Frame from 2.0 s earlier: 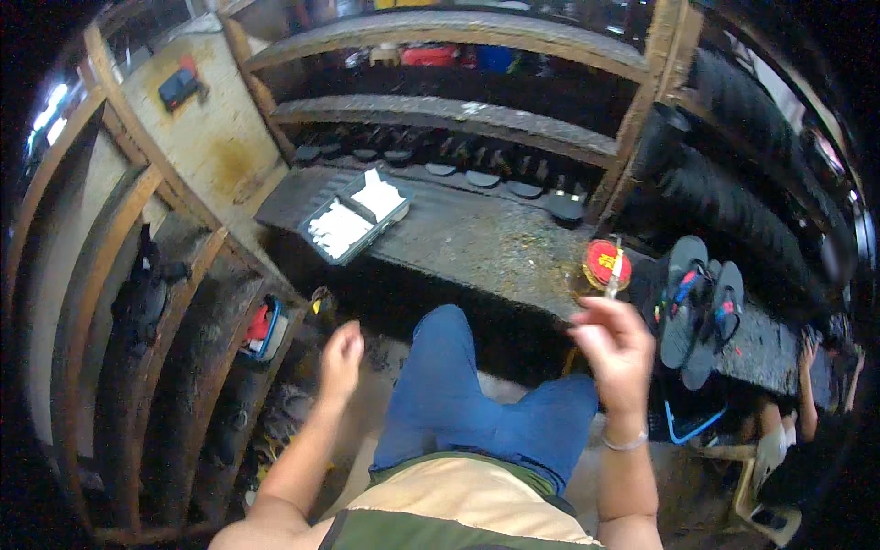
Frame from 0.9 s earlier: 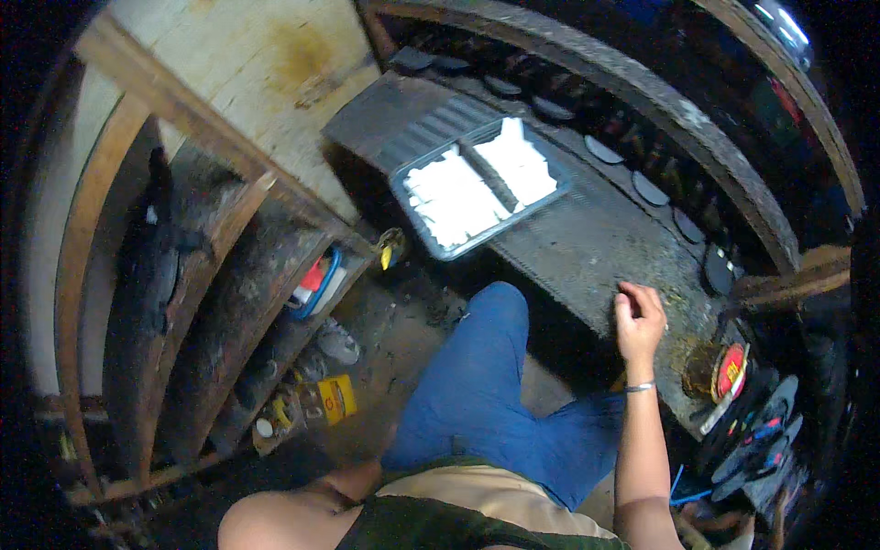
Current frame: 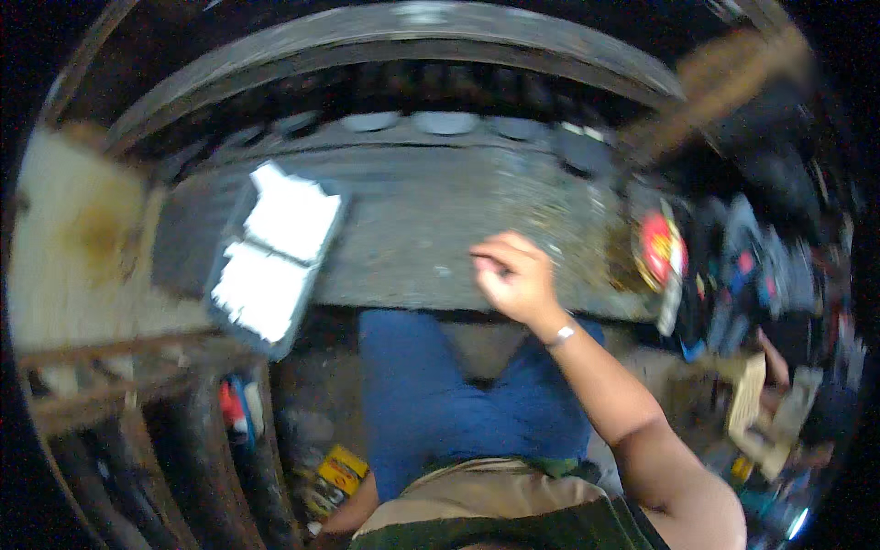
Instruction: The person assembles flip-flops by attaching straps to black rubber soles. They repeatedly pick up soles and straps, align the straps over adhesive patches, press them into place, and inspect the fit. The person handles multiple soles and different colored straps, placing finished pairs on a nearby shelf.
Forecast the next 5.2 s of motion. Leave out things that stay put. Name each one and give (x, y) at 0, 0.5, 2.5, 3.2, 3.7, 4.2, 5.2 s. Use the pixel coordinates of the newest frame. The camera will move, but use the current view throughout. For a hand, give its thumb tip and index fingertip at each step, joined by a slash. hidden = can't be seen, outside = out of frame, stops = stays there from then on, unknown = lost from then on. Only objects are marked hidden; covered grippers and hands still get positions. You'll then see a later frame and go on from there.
black flip-flop with gray strap: (583, 147) (583, 147) (494, 473) (492, 501) (493, 492) (496, 503) (494, 504)
left hand: (389, 439)/(391, 444) (219, 358)/(218, 337) (486, 502)/(501, 502) outside outside outside outside
right hand: (483, 261)/(477, 251) (574, 165)/(557, 170) (526, 538)/(528, 536) (492, 472)/(504, 459) (491, 458)/(501, 450) (500, 496)/(504, 471) outside

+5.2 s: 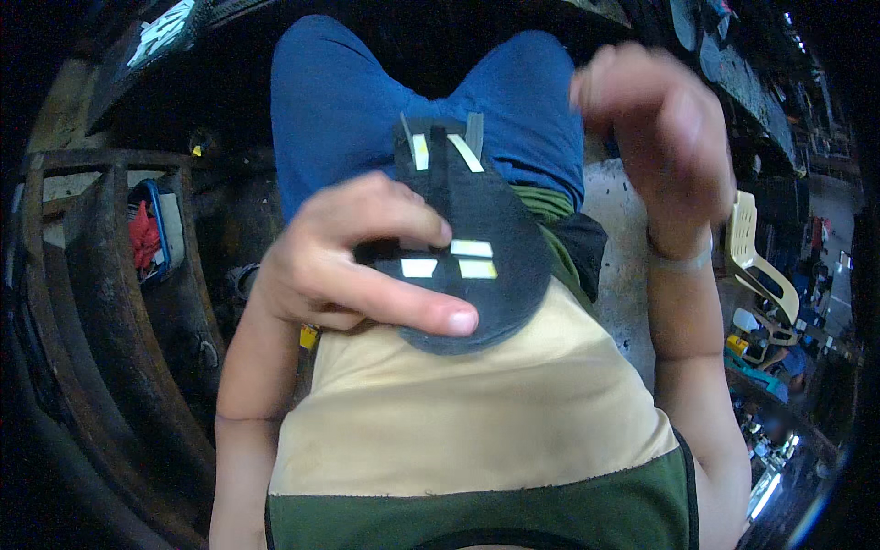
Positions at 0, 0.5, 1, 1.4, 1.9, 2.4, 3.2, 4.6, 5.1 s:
black flip-flop with gray strap: (461, 231) outside outside outside (403, 39) (411, 0) outside outside outside
left hand: (413, 313)/(462, 315) outside outside outside outside outside outside outside outside
right hand: (674, 183)/(565, 74) outside outside outside outside outside outside outside outside

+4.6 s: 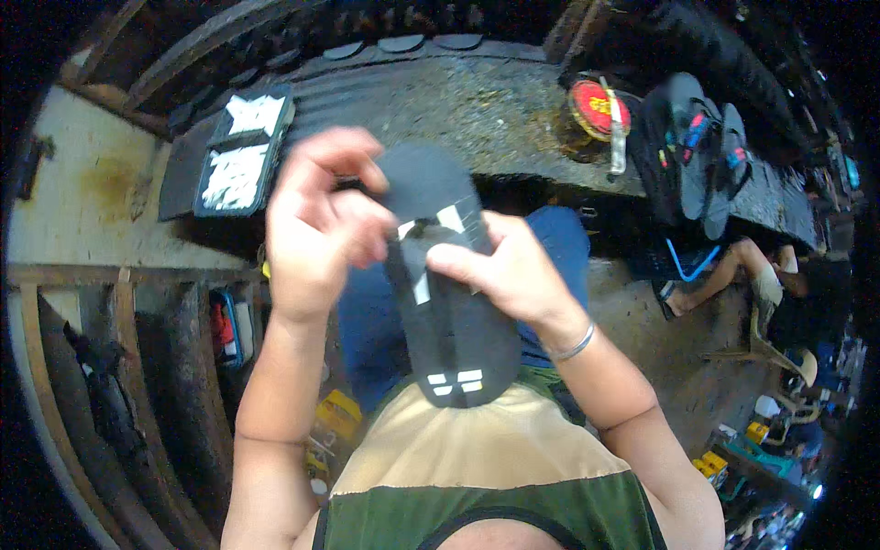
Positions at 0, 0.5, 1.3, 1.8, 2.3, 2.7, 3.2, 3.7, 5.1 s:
black flip-flop with gray strap: (443, 275) (435, 252) outside outside hidden hidden hidden hidden hidden
black flip-flop with gray strap: (458, 40) (458, 40) (458, 40) (479, 38) (417, 208) (399, 285) (449, 316) (462, 364) (448, 352)
left hand: (372, 200)/(365, 152) (419, 244)/(409, 212) (415, 62)/(408, 42) (409, 69)/(408, 50) (356, 154)/(390, 115) (382, 315)/(363, 285) (450, 342)/(444, 322) (438, 413)/(452, 406) (438, 398)/(448, 368)
right hand: (434, 256)/(426, 246) (448, 229)/(433, 216) outside (473, 45)/(482, 52) (549, 264)/(523, 240) (511, 254)/(516, 207) (484, 339)/(486, 319) (458, 288)/(456, 278) (466, 400)/(470, 395)

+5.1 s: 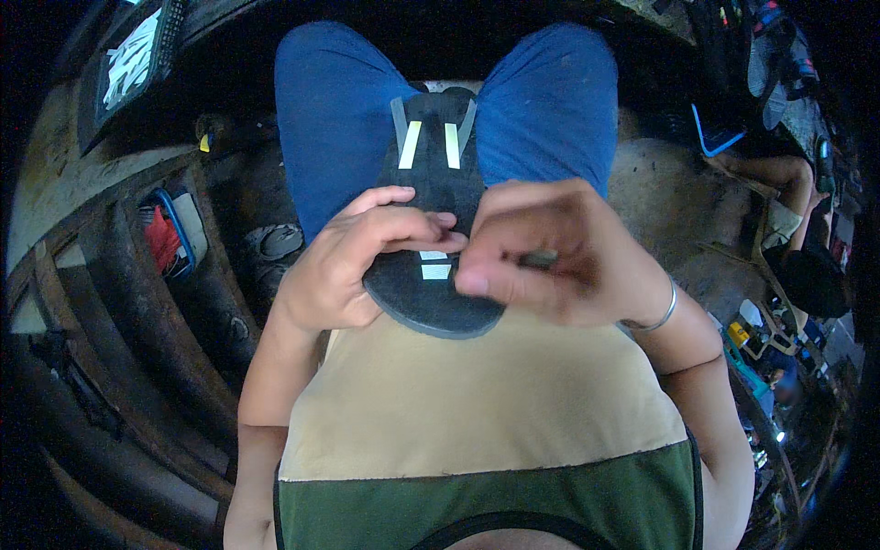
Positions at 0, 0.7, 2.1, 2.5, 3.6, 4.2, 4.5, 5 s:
black flip-flop with gray strap: (435, 213) (394, 1) (437, 34) (449, 16) outside (397, 19) (358, 19) hidden
right hand: (469, 297)/(473, 286) (410, 95)/outside outside outside outside outside (306, 6)/outside outside

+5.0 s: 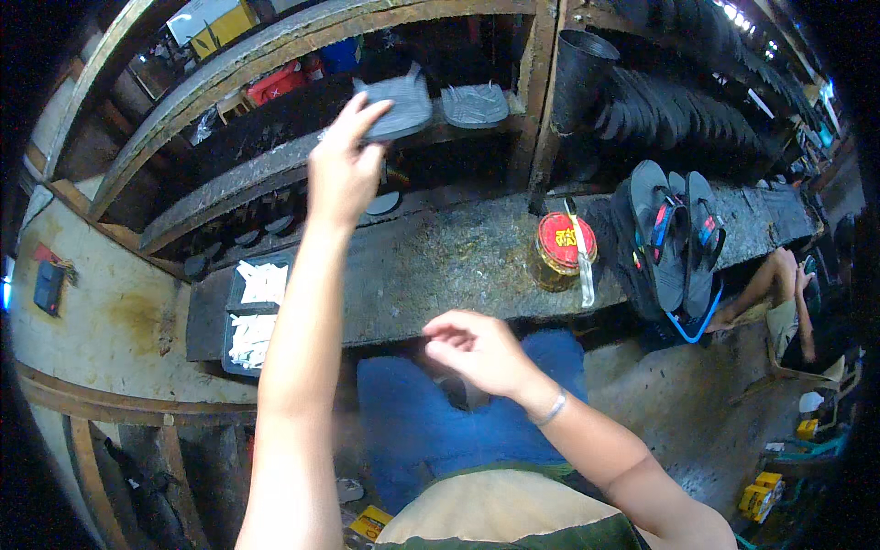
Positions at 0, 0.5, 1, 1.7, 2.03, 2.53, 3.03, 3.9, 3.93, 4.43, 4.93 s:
black flip-flop with gray strap: (395, 107) (427, 106) stops
black flip-flop with rainbow strap: (382, 202) (383, 203) (433, 266) (402, 441) (451, 485) (481, 493) (482, 488) (464, 496) (464, 497) (445, 499) (433, 380)
black flip-flop with rainbow strap: (334, 216) (336, 214) (339, 224) (334, 267) stops
left hand: (381, 139)/(382, 101) (349, 214)/(324, 204) (367, 271)/(351, 257) (377, 459)/(378, 428) (446, 476)/(447, 467) (456, 520)/(465, 521) (453, 520)/(460, 522) (461, 517)/(462, 496) (459, 516)/(465, 495) (424, 505)/(422, 479) (380, 383)/(371, 359)
right hand: (432, 350)/(429, 336) (388, 204)/(414, 195) (493, 308)/(496, 292) (512, 404)/(513, 358) (461, 468)/(458, 456) (464, 436)/(473, 430) (471, 445)/(479, 435) (481, 528)/(478, 521) (484, 531)/(478, 523) (496, 494)/(494, 417) (461, 392)/(487, 318)

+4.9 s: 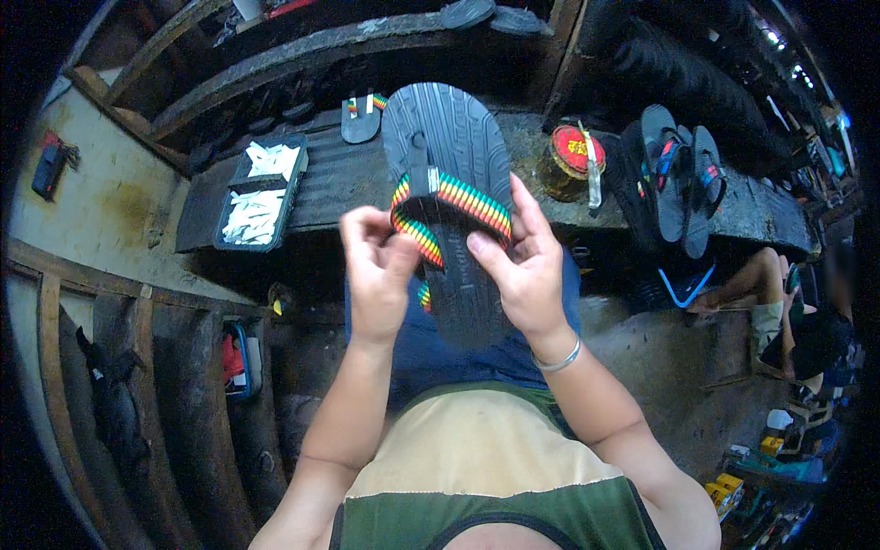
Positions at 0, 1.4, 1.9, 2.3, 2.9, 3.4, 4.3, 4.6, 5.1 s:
black flip-flop with rainbow strap: (451, 213) (436, 220) (417, 220) (432, 217) (432, 220) (430, 217) (425, 209) (416, 197) (409, 203)
left hand: (394, 215)/(384, 202) (399, 251)/(414, 226) (389, 203)/(379, 229) (357, 215)/(372, 208) (402, 271)/(407, 240) (397, 277)/(400, 245) (376, 226)/(386, 204) (396, 247)/(400, 219) (361, 229)/(375, 207)
right hand: (473, 243)/(505, 179) (448, 219)/(493, 149) (412, 253)/(457, 167) (427, 240)/(473, 160) (427, 236)/(482, 150) (431, 232)/(484, 141) (426, 221)/(478, 138) (418, 215)/(471, 126) (421, 215)/(462, 144)

